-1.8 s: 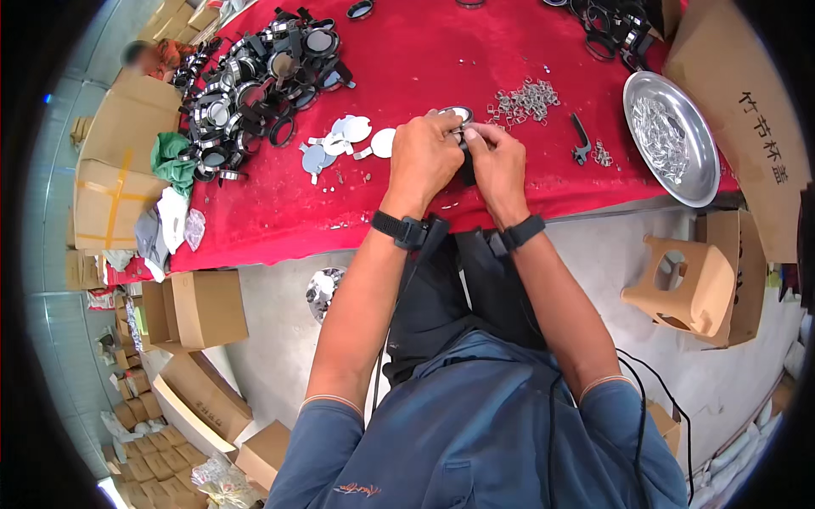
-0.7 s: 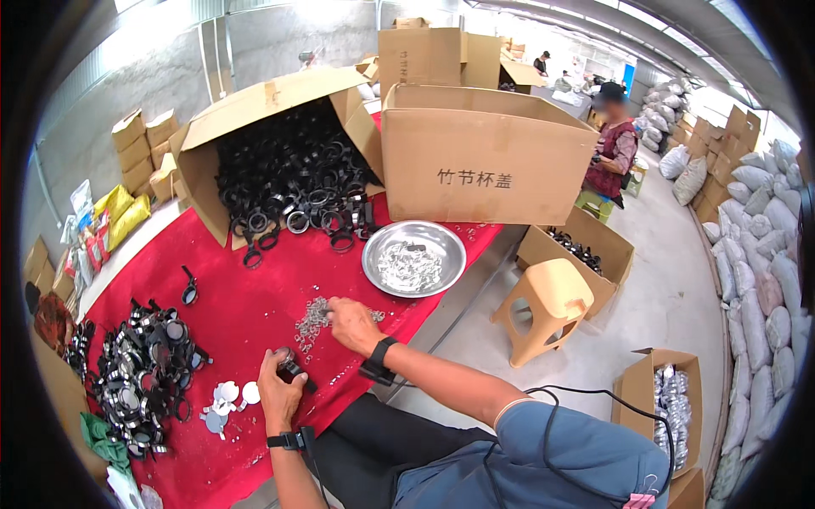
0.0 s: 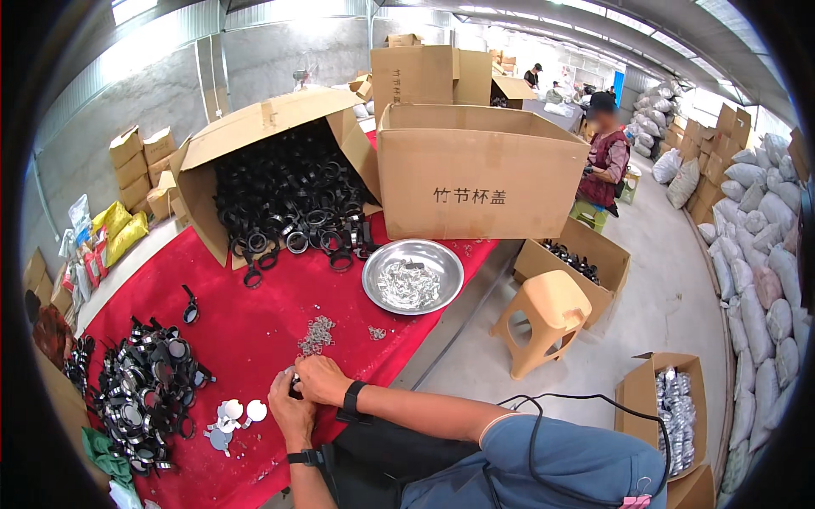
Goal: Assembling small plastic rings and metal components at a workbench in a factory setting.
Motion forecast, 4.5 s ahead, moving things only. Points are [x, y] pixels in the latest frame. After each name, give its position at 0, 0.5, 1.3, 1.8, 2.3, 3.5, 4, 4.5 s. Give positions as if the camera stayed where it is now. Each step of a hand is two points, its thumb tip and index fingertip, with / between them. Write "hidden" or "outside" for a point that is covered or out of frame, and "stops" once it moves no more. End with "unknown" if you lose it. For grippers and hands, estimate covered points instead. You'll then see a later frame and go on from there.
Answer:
black handled ring with metal lid: [294, 382] [292, 389] [290, 378] [160, 346] hidden hidden hidden hidden
black handle-shaped tool: hidden hidden [349, 343] [344, 348] [347, 352] [344, 359] [343, 355] [345, 350]
black handled ring with steel band: hidden hidden hidden hidden hidden hidden [257, 279] [250, 310]
pair of black handled rings: hidden hidden hidden hidden hidden hidden [282, 296] [262, 301]
tangled bunch of black handled rings: hidden hidden hidden hidden [302, 238] [309, 238] [311, 283] [304, 288]
left hand: [306, 384]/[290, 371] [299, 389]/[289, 375] [289, 422]/[279, 371] [167, 352]/[149, 331] [251, 308]/[241, 288] [301, 247]/[302, 220] [271, 293]/[282, 270] [249, 306]/[257, 299]
right hand: [303, 382]/[303, 374] [295, 395]/[300, 393] [341, 344]/[337, 339] [342, 351]/[340, 345] [343, 355]/[341, 348] [341, 367]/[341, 356] [339, 360]/[337, 351] [339, 355]/[338, 347]

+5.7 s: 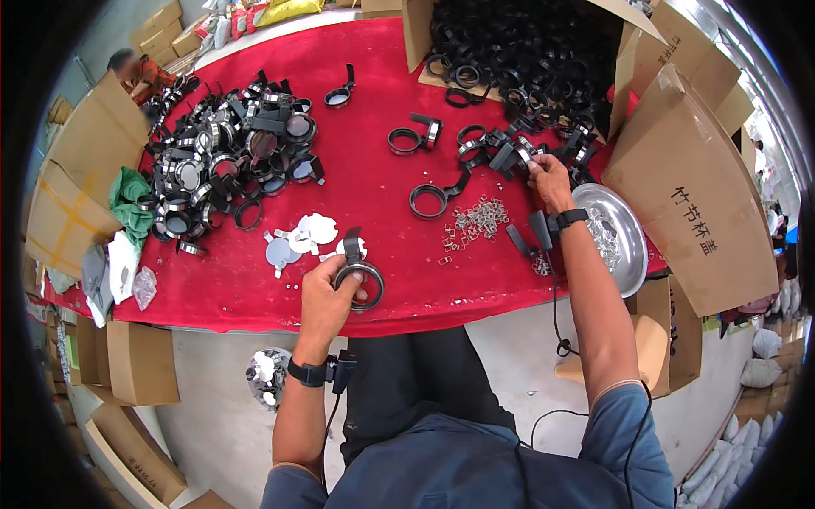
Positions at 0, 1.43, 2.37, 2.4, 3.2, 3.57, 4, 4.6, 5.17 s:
black handled ring with steel band: [359, 285] [416, 235] [412, 239] [412, 239] [409, 233] [407, 235] [398, 234] [398, 231] [385, 235]
round metal lid with tab: [353, 249] [356, 245] [410, 264] [413, 264] [407, 230] [408, 231] [400, 232] [399, 227] [388, 233]
left hand: [358, 275]/[360, 263] [354, 249]/[347, 225] [403, 258]/[406, 256] [405, 258]/[407, 257] [412, 245]/[398, 220] [410, 244]/[397, 219] [392, 244]/[387, 221] [386, 238]/[386, 218] [375, 248]/[378, 225]
right hand: [527, 162]/[527, 159] [424, 266]/[440, 262] [431, 293]/[435, 273] [433, 293]/[437, 273] [424, 238]/[426, 230] [422, 240]/[425, 233] [406, 245]/[412, 244] [415, 211]/[425, 225] [399, 224]/[405, 229]

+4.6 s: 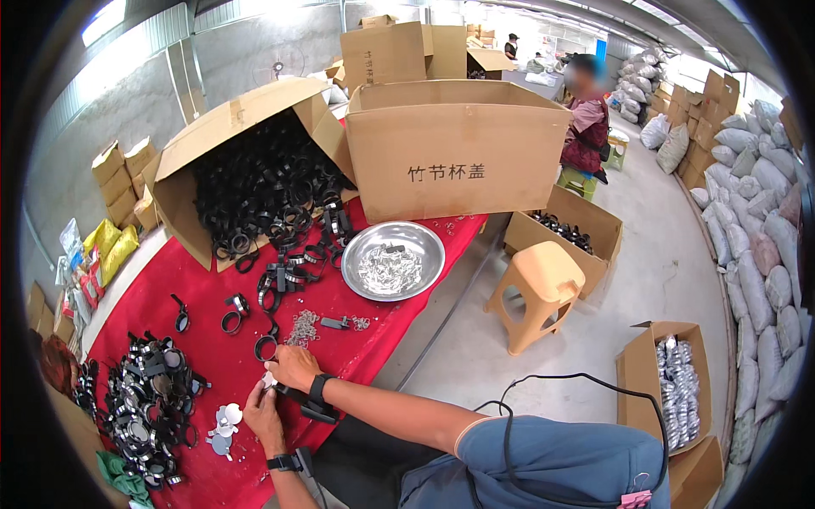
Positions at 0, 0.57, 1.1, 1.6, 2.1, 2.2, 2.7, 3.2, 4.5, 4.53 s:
black handled ring with steel band: [273, 380] [271, 390] [267, 393] [264, 383] [264, 381] [263, 381] [264, 384] [270, 392] [272, 398] [273, 399]
left hand: [270, 391]/[261, 379] [270, 402]/[261, 387] [284, 406]/[269, 383] [279, 397]/[262, 377] [279, 394]/[262, 375] [278, 392]/[262, 375] [276, 395]/[261, 376] [282, 405]/[266, 386] [288, 418]/[271, 391] [289, 418]/[270, 391]
right hand: [266, 361]/[282, 364] [271, 376]/[280, 376] [267, 378]/[275, 379] [306, 386]/[307, 386] [321, 400]/[319, 397] [321, 400]/[319, 397] [320, 408]/[319, 406] [329, 415]/[329, 415] [303, 385]/[305, 376] [304, 384]/[306, 375]

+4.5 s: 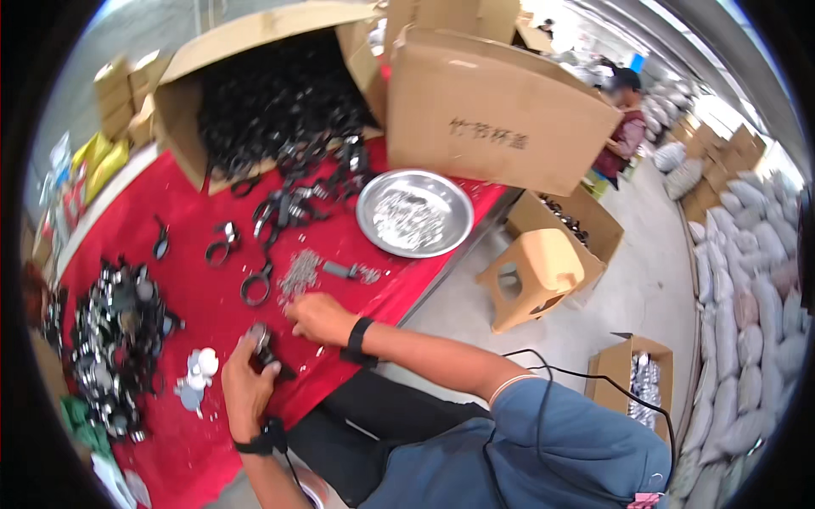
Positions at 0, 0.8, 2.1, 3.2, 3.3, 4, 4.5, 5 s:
black handled ring with steel band: [261, 342] [271, 320] [268, 322] [272, 316] [266, 322] stops
round metal lid with tab: [259, 336] [267, 313] [265, 317] [270, 310] [265, 318] [262, 316] [269, 311] [265, 317]
small wire spring: hidden [311, 312] [274, 325] hidden hidden hidden hidden hidden
small metal hinge pin: hidden hidden hidden hidden hidden [393, 236] [325, 309] [290, 321]
left hand: [276, 367]/[260, 332] [285, 341]/[265, 315] [269, 330]/[262, 315] [264, 326]/[264, 317] [263, 332]/[262, 325] [261, 335]/[258, 317] [269, 331]/[271, 313] [265, 337]/[262, 320]
right hand: [298, 327]/[302, 317] [310, 309]/[306, 308] [284, 327]/[276, 318] [438, 227]/[435, 222] [427, 232]/[426, 229] [393, 233]/[396, 235] [325, 306]/[321, 307] [292, 315]/[291, 319]

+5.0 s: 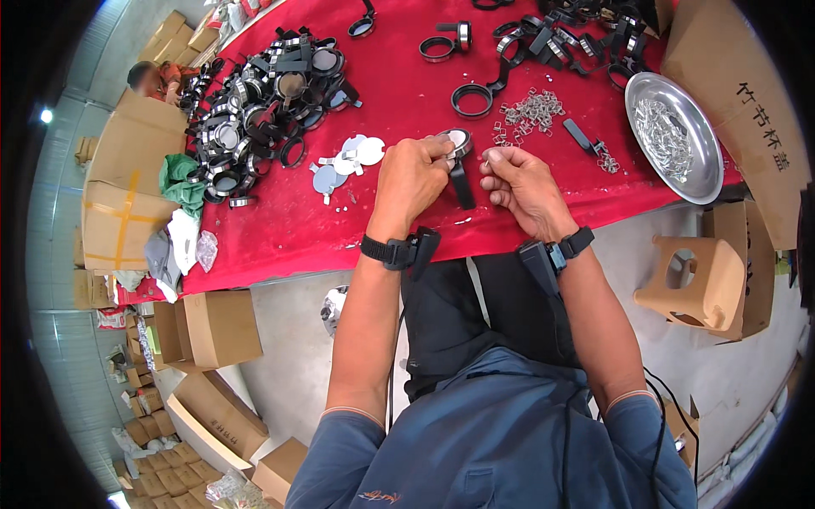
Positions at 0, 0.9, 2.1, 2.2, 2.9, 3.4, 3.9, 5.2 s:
black handle-shaped tool: [578, 136] [578, 136] [578, 136] [578, 136] [578, 136] [578, 136] [578, 136] [581, 118]
small metal hinge pin: [484, 158] [464, 150] [460, 153] [462, 153] hidden hidden hidden hidden
left hand: [445, 161]/[449, 141] [446, 161]/[450, 141] [447, 161]/[450, 141] [448, 160]/[450, 141] [446, 161]/[449, 140] [445, 164]/[448, 143] [448, 161]/[449, 141] [477, 180]/[460, 136]
right hand: [490, 153]/[485, 156] [467, 143]/[463, 151] [465, 147]/[464, 156] [466, 147]/[467, 154] [460, 170]/[460, 153] [467, 170]/[463, 154] [466, 172]/[462, 156] [584, 131]/[583, 121]

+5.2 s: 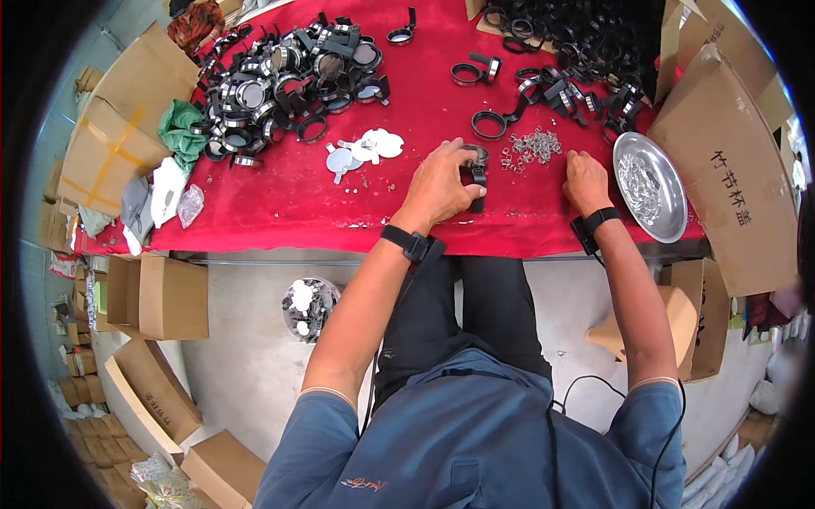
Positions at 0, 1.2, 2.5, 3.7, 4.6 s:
black handle-shaped tool: [572, 160] [486, 159] [556, 182] [579, 166] [579, 166]
black handled ring with steel band: [474, 162] [471, 157] [337, 40] hidden hidden
black handled ring with steel band: [489, 123] [489, 123] [489, 123] [481, 153] [483, 156]
round metal lid with tab: [390, 145] [390, 145] [390, 145] [384, 146] [371, 150]
left hand: [479, 192]/[472, 151] [486, 177]/[479, 150] [338, 33]/[321, 8] [376, 154]/[384, 130] [373, 152]/[373, 140]
right hand: [571, 172]/[572, 163] [483, 167]/[491, 163] [556, 180]/[554, 174] [484, 181]/[497, 179] [486, 183]/[499, 171]

